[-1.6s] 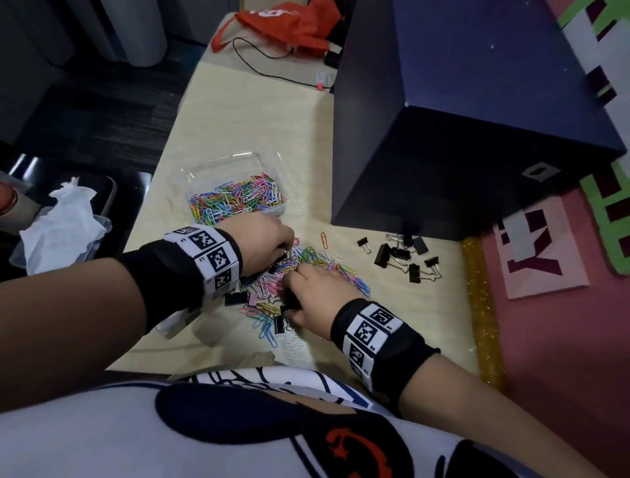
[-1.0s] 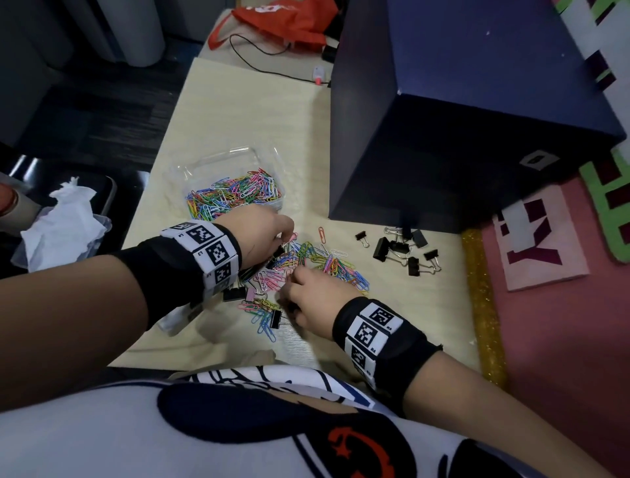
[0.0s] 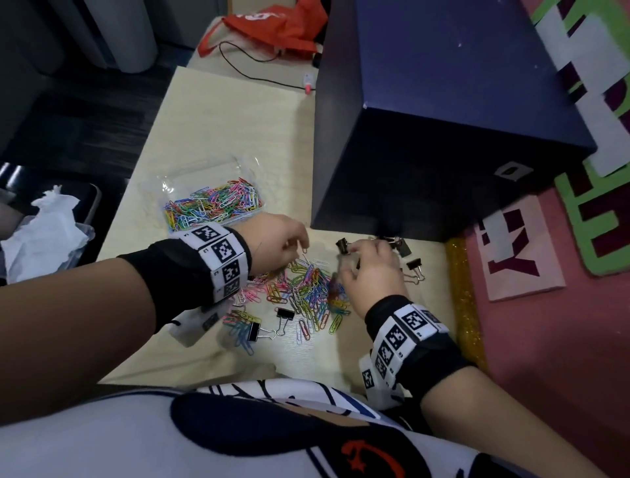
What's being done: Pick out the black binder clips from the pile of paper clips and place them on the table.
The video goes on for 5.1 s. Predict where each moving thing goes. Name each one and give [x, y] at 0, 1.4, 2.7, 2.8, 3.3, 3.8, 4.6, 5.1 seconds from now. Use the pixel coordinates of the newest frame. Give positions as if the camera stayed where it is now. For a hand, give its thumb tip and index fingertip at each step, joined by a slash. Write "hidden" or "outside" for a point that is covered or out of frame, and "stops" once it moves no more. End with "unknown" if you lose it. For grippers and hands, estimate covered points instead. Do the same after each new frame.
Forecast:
black binder clip: [285, 314] [340, 249] [329, 233] stops
black binder clip: hidden hidden hidden hidden hidden [266, 279] [265, 272] [301, 265]
left hand: [299, 247]/[309, 242] [248, 276]/[251, 258] [259, 284]/[256, 268] [259, 284]/[256, 267] [245, 255]/[248, 250] [237, 244]/[240, 242] [239, 245]/[242, 247] [267, 241]/[270, 238]
right hand: [346, 261]/[350, 246] [333, 253]/[338, 242] [319, 280]/[316, 263] [314, 277]/[307, 266] [302, 270]/[298, 253] [267, 280]/[267, 266] [270, 277]/[265, 265] [293, 273]/[293, 260]

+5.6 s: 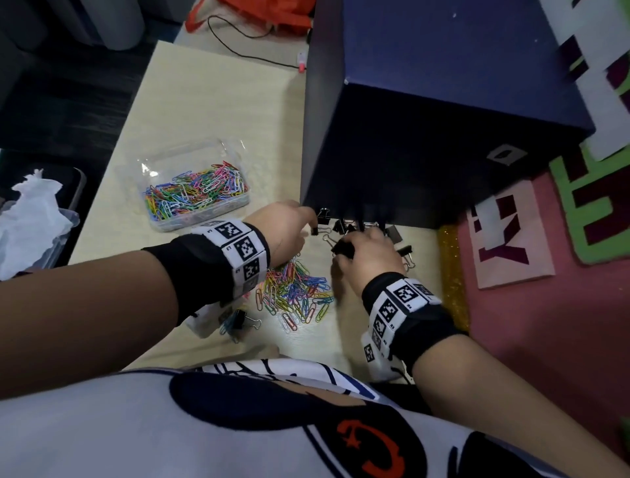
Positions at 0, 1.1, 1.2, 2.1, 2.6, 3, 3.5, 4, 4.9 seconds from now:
black binder clip: [344, 248] [325, 255] [324, 253] [339, 250] [347, 249] stops
black binder clip: [238, 319] [238, 319] [238, 319] [238, 319] [238, 319] [238, 319] [238, 319] [238, 319] [319, 239]
left hand: [301, 231]/[315, 219] [312, 245]/[310, 244] [313, 245]/[311, 245] [273, 232]/[280, 225] [247, 243]/[256, 231] [246, 245]/[259, 239] [207, 249]/[225, 235] [180, 311]/[203, 266] [204, 273]/[212, 256]
right hand: [341, 252]/[345, 235] [320, 255]/[322, 240] [320, 254]/[322, 238] [321, 262]/[310, 247] [333, 296]/[337, 262] [320, 273]/[312, 249] [320, 299]/[321, 292] [250, 305]/[257, 290] [304, 236]/[314, 227]

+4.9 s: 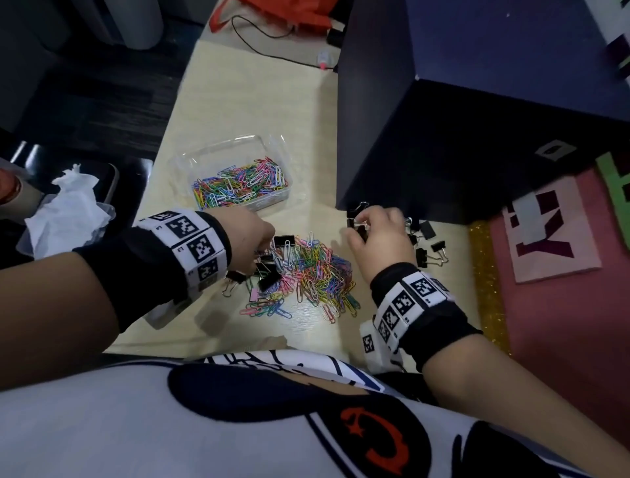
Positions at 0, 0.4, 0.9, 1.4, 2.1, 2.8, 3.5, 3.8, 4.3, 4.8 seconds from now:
black binder clip: [269, 280] [265, 277] [277, 261] [317, 255] hidden hidden hidden hidden hidden hidden
black binder clip: [285, 241] [285, 241] [285, 241] [285, 241] [286, 241] [295, 243] [325, 236] [345, 231] hidden hidden
left hand: [252, 263]/[258, 247] [235, 283]/[244, 255] [248, 271]/[249, 256] [291, 243]/[289, 232] [260, 270]/[271, 247] [259, 265]/[262, 246] [268, 262]/[272, 245] [263, 269]/[283, 253] [269, 246]/[280, 239] [254, 246]/[258, 236]
right hand: [347, 228]/[356, 220] [267, 284]/[261, 261] [277, 271]/[278, 253] [305, 260]/[320, 250] [296, 245]/[278, 227] [296, 249]/[290, 234] [315, 233]/[313, 229] [340, 231]/[333, 225] [339, 242]/[336, 227] [293, 269]/[277, 247]

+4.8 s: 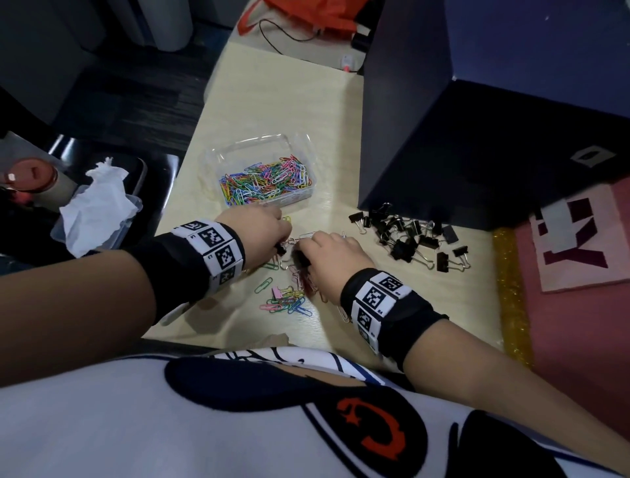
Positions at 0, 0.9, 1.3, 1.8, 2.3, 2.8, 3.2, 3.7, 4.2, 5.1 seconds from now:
black binder clip: [299, 259] [393, 242] [404, 249] stops
small black binder clip: [281, 250] [319, 235] [357, 233] [357, 233] hidden hidden hidden hidden hidden hidden
small black binder clip: hidden hidden hidden hidden [286, 249] [281, 251] [284, 248] [309, 241] [374, 223] hidden
small pink binder clip: [277, 293] [277, 293] hidden hidden hidden hidden hidden hidden hidden [321, 256]
left hand: [277, 241]/[281, 232] [318, 233]/[307, 227] [340, 213]/[349, 201] [308, 245]/[313, 234] [285, 253]/[290, 235] [273, 246]/[277, 241] [280, 244]/[277, 238] [305, 238]/[307, 235] [274, 295]/[276, 280] [318, 252]/[316, 246]
right hand: [314, 266]/[299, 244] [381, 244]/[390, 230] [417, 241]/[430, 221] [363, 267]/[347, 242] [365, 259]/[352, 231] [320, 251]/[307, 239] [323, 252]/[314, 243] [312, 245]/[312, 238] [373, 225]/[378, 223] [328, 260]/[321, 257]

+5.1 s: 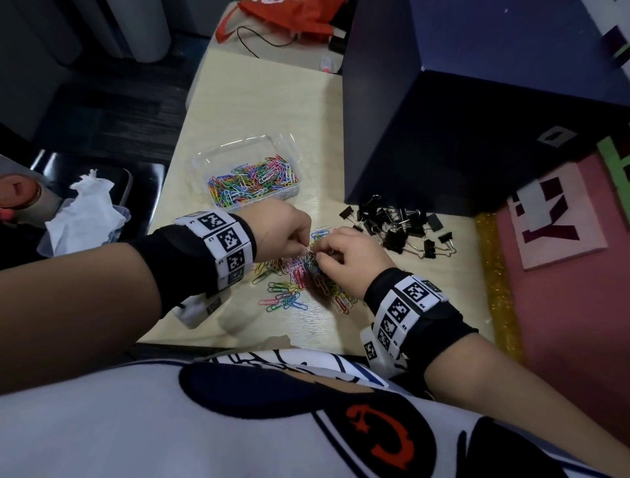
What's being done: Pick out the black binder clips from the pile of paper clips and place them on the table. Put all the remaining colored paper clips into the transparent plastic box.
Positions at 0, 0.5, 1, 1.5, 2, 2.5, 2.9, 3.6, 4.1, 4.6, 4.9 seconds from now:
transparent plastic box: [250, 172] [250, 172] [259, 174] [267, 175] [267, 175] [267, 175] [267, 175] [284, 192] stops
small pink binder clip: [311, 249] [377, 226] [368, 220] [368, 220] [368, 220] [368, 220] [368, 220] [368, 220] [368, 220] hidden hidden
bunch of colored paper clips: [307, 273] [307, 273] [307, 273] [307, 273] [303, 264] [304, 266] [308, 261] [300, 259] [306, 247] [314, 218] [294, 189]
left hand: [308, 245]/[306, 240] [258, 204]/[261, 192] [252, 199]/[262, 196] [249, 241]/[255, 232] [241, 290]/[255, 236] [267, 298]/[280, 225] [289, 278]/[288, 230] [265, 241]/[265, 210] [288, 256]/[297, 236] [292, 225]/[296, 217] [283, 197]/[285, 181]
right hand: [318, 252]/[312, 250] [380, 230]/[379, 220] [329, 264]/[304, 239] [330, 256]/[311, 235] [353, 301]/[361, 264] [339, 297]/[356, 256] [328, 283]/[345, 250] [309, 293]/[334, 230] [316, 260]/[320, 237] [337, 228]/[332, 217] [304, 202]/[305, 177]

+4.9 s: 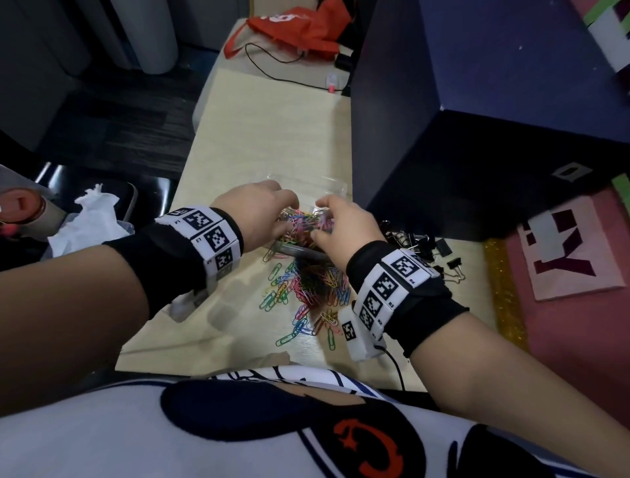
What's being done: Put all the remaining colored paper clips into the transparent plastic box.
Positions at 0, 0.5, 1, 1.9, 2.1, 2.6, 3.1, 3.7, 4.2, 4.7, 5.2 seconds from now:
transparent plastic box: [301, 214] [292, 213] [285, 211] stops
bunch of colored paper clips: [311, 284] [311, 284] [307, 276] [314, 275] [317, 263] [296, 219] stops
left hand: [293, 223]/[295, 206] [278, 245]/[268, 244] [293, 244]/[293, 236] [277, 273]/[283, 267] [273, 271]/[279, 270] [272, 219]/[276, 209] [278, 243]/[283, 221] [282, 249]/[286, 209] [273, 274]/[287, 253] [283, 292]/[282, 263] [280, 266]/[284, 263]
right hand: [314, 229]/[315, 204] [334, 242]/[340, 253] [304, 298]/[336, 256] [340, 274]/[326, 262] [333, 261]/[327, 250] [311, 217]/[314, 194] [327, 248]/[314, 230] [335, 232]/[326, 232] [334, 284]/[311, 263] [314, 305]/[316, 270] [334, 271]/[328, 263]

